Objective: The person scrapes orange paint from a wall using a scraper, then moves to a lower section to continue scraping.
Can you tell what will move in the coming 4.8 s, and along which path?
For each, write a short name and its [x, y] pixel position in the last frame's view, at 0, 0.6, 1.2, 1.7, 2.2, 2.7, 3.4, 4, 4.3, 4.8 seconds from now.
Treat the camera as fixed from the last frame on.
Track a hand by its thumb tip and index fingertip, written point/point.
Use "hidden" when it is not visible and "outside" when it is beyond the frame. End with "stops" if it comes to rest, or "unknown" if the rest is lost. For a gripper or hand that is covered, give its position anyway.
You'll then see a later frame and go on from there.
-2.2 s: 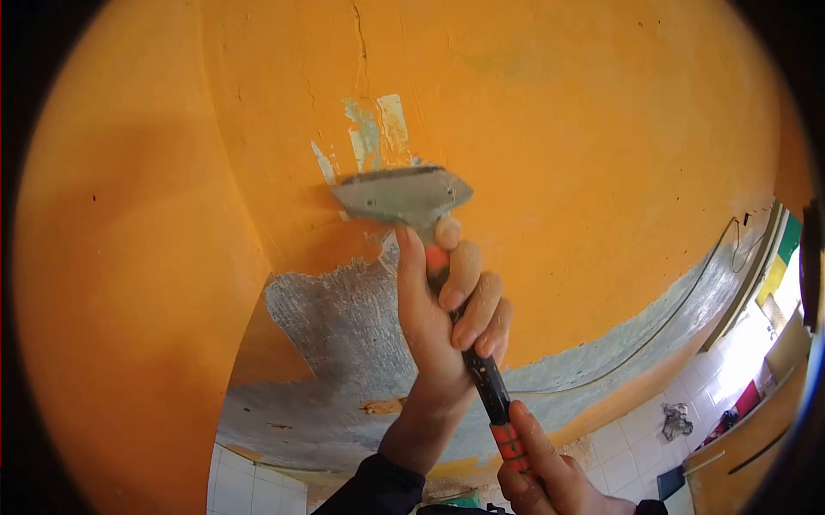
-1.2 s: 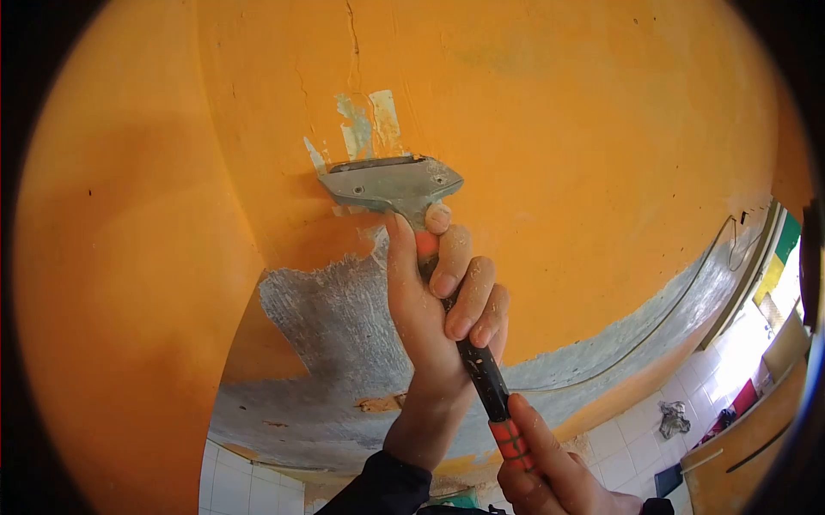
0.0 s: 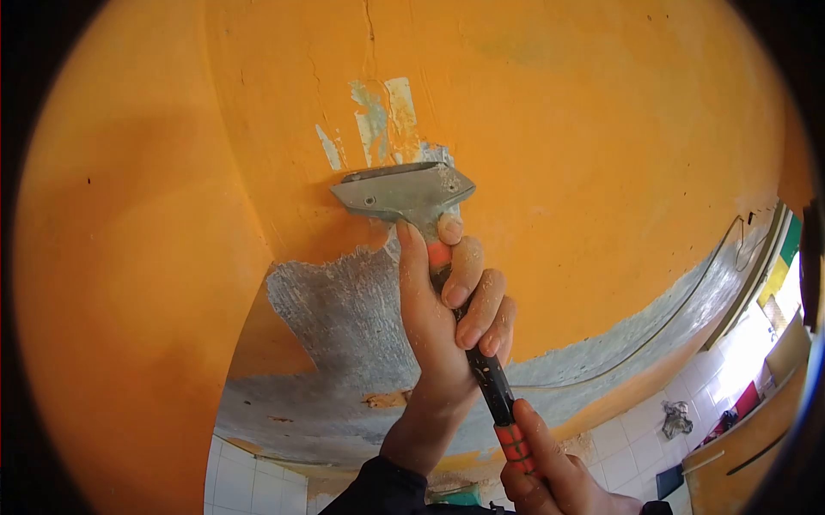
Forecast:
metal paint scraper with black and orange handle: [438, 255] [436, 225] [427, 237] [414, 230] [422, 254] [413, 266] [410, 254] [420, 261] [413, 246] [410, 246]
left hand: [395, 227]/[453, 234] [391, 198]/[451, 206] [382, 211]/[439, 216] [365, 212]/[427, 210] [374, 234]/[437, 236] [366, 246]/[423, 254] [365, 229]/[425, 235] [374, 226]/[432, 233] [369, 223]/[432, 229] [364, 229]/[425, 233]
right hand: [527, 469]/[534, 391] [512, 463]/[519, 390] [520, 473]/[518, 398] [521, 476]/[519, 396] [521, 480]/[515, 409] [513, 477]/[503, 415] [504, 460]/[500, 396] [508, 460]/[511, 390] [517, 463]/[510, 387] [519, 456]/[515, 386]

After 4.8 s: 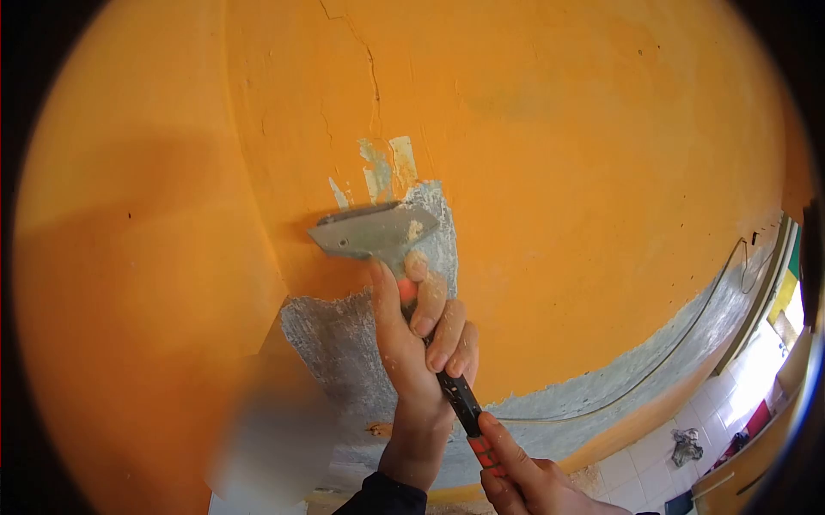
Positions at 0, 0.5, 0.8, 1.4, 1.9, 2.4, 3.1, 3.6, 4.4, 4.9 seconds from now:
metal paint scraper with black and orange handle: [407, 290] [408, 272] [405, 266] [417, 281] [425, 280] [438, 303] [439, 434] [439, 443] [445, 439] [446, 440]
left hand: [369, 273]/[421, 279] [366, 256]/[423, 263] [365, 247]/[421, 250] [376, 252]/[430, 260] [384, 248]/[437, 254] [402, 283]/[455, 293] [426, 418]/[450, 432] [433, 427]/[446, 444] [438, 422]/[447, 441] [440, 422]/[447, 442]
right hand: [502, 477]/[499, 413] [503, 472]/[501, 406] [502, 469]/[502, 399] [499, 476]/[501, 406] [501, 486]/[504, 412] [500, 473]/[505, 415] [452, 498]/[444, 502] [445, 504]/[442, 512] [450, 503]/[444, 514] [449, 506]/outside

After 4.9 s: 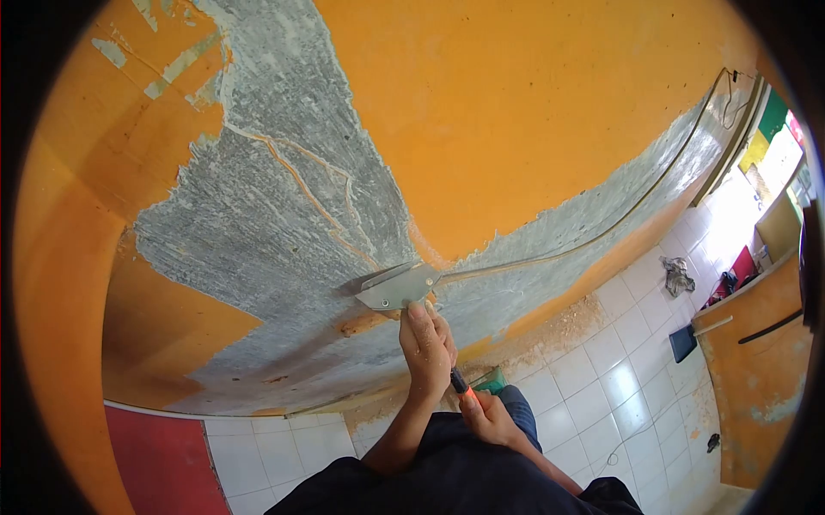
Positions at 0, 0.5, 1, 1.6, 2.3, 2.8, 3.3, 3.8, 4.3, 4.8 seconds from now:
metal paint scraper with black and orange handle: [431, 319] [430, 317] [430, 313] [425, 321] [423, 322] [421, 319] [414, 307] [422, 316] [424, 315] [418, 307]
left hand: [411, 304]/[432, 326] [408, 302]/[432, 327] [407, 299]/[432, 326] [388, 303]/[433, 316] [390, 303]/[432, 318] [388, 300]/[431, 316] [373, 292]/[420, 309] [387, 298]/[432, 313] [387, 296]/[433, 312] [378, 292]/[431, 306]
right hand: [464, 399]/[465, 415] [466, 398]/[467, 414] [468, 396]/[469, 411] [472, 406]/[466, 410] [473, 413]/[470, 381] [481, 416]/[477, 383] stops

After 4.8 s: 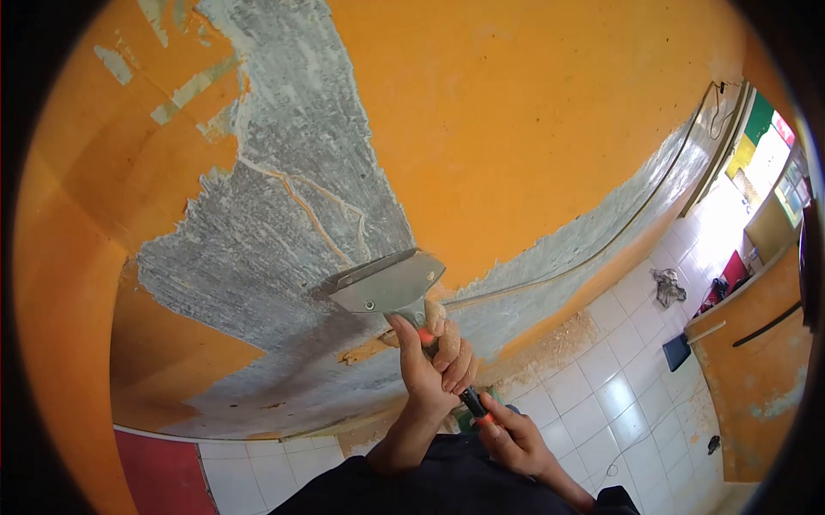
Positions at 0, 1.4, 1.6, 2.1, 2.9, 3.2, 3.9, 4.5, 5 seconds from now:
metal paint scraper with black and orange handle: [424, 337] [433, 337] [436, 335] [431, 337] [434, 330] [432, 332] [428, 324] [422, 306] [419, 300]
left hand: [387, 325]/[440, 338] [395, 316]/[446, 326] [395, 319]/[447, 324] [387, 318]/[440, 329] [389, 312]/[447, 316] [389, 315]/[442, 320] [378, 303]/[440, 312] [374, 296]/[439, 305] [369, 291]/[436, 301]
right hand: [491, 435]/[482, 402] [513, 440]/[502, 401] [507, 452]/[504, 408] [496, 446]/[494, 411] [534, 446]/[521, 407] [519, 441]/[514, 400] [516, 445]/[511, 399] [527, 447]/[521, 394] [525, 437]/[518, 387]

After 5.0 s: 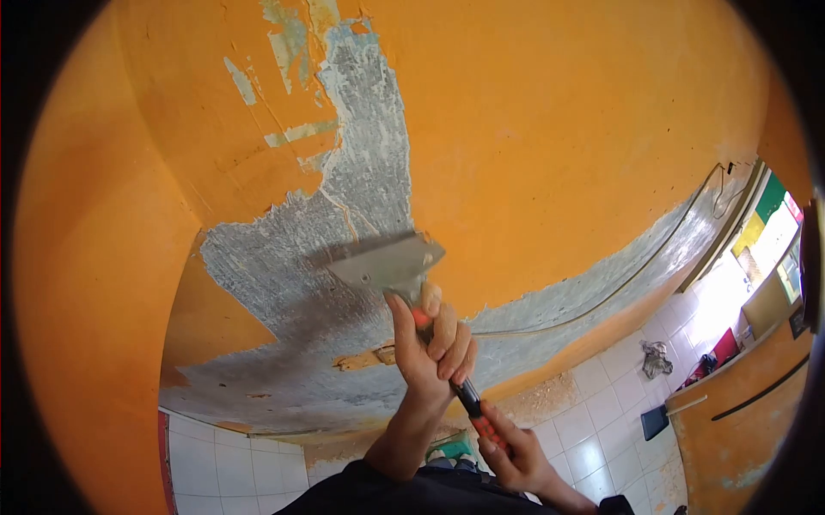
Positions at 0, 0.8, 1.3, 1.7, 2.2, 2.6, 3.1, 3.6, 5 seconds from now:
metal paint scraper with black and orange handle: [420, 318] [413, 301] [413, 286] [409, 269] [413, 268] [415, 278] [413, 274] [407, 250] [395, 180]
left hand: [387, 302]/[434, 316] [375, 277]/[427, 294] [367, 259]/[425, 278] [365, 240]/[423, 260] [365, 238]/[424, 256] [374, 253]/[432, 269] [370, 241]/[432, 263] [358, 217]/[423, 236] [331, 151]/[413, 156]

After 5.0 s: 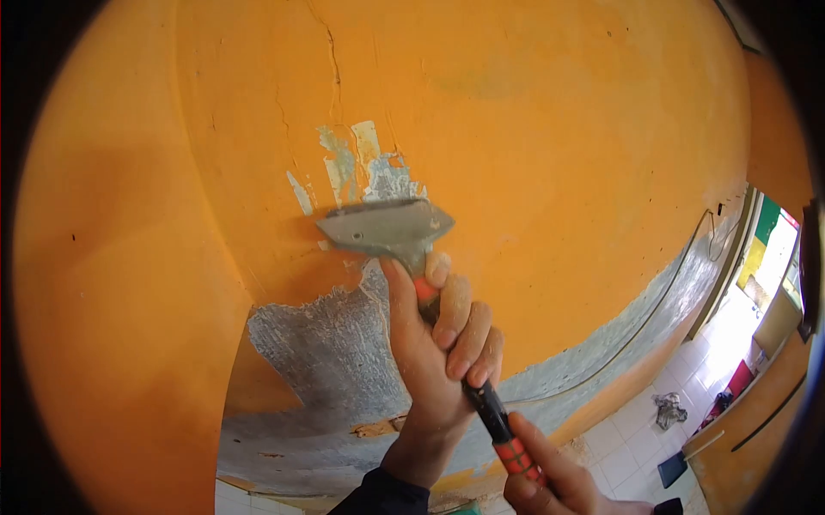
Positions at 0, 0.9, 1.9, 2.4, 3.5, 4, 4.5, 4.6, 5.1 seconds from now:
metal paint scraper with black and orange handle: [425, 290] [412, 254] [399, 239] [404, 243] [388, 284] [383, 278] [375, 269] [372, 256] [366, 250]
left hand: [380, 267]/[439, 276] [362, 233]/[427, 241] [354, 220]/[411, 224] [359, 221]/[413, 225] [343, 262]/[393, 271] [331, 249]/[393, 257] [323, 240]/[387, 251] [323, 241]/[388, 252] [319, 234]/[385, 243]
right hand: [524, 481]/[515, 417] [522, 468]/[515, 396] [526, 471]/[511, 393] [526, 476]/[512, 395] [509, 477]/[504, 402] [512, 475]/[498, 400] [498, 476]/[482, 402] [500, 481]/[482, 404] [491, 482]/[474, 404]

